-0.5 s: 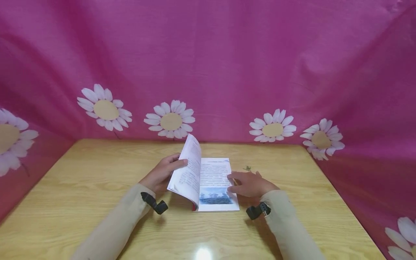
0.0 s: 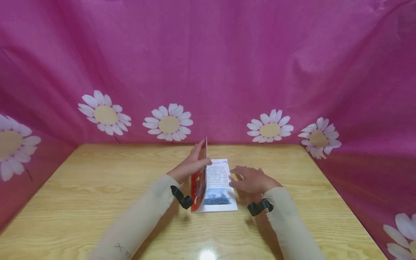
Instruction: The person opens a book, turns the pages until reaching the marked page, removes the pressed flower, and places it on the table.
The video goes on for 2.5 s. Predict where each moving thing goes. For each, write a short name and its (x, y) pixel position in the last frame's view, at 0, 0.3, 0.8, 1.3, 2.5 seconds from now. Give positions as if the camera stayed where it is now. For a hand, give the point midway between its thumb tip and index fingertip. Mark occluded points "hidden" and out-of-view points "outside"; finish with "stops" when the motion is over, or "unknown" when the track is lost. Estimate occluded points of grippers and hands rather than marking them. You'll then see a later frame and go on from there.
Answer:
red paperback book: (212, 183) (213, 181) (214, 185) (213, 185) (200, 182)
left hand: (211, 149) (228, 159) (234, 168) (219, 182) (199, 185)
right hand: (231, 176) (236, 171) (239, 171) (227, 179) (211, 185)

